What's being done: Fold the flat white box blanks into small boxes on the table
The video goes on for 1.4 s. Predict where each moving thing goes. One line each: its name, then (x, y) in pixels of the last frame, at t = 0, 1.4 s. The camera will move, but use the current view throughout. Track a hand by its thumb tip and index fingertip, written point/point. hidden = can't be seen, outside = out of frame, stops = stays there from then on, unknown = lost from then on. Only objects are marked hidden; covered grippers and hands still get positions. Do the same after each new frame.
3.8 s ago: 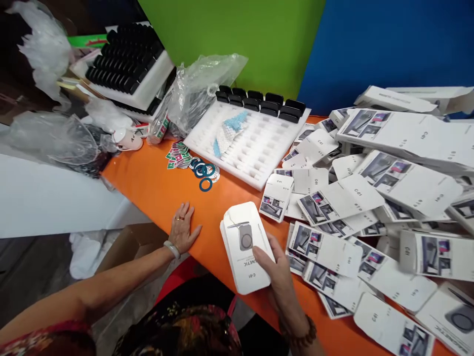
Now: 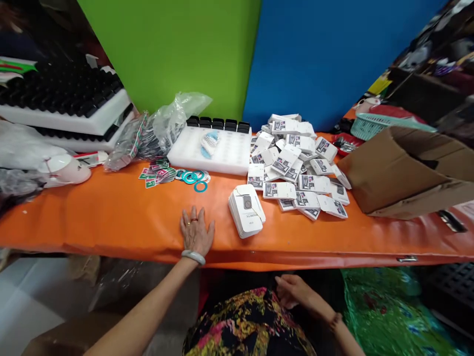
left hand: (210, 222)/(202, 210) (251, 208)/(235, 201)
right hand: (272, 271)/(275, 285) (261, 211)/(253, 205)

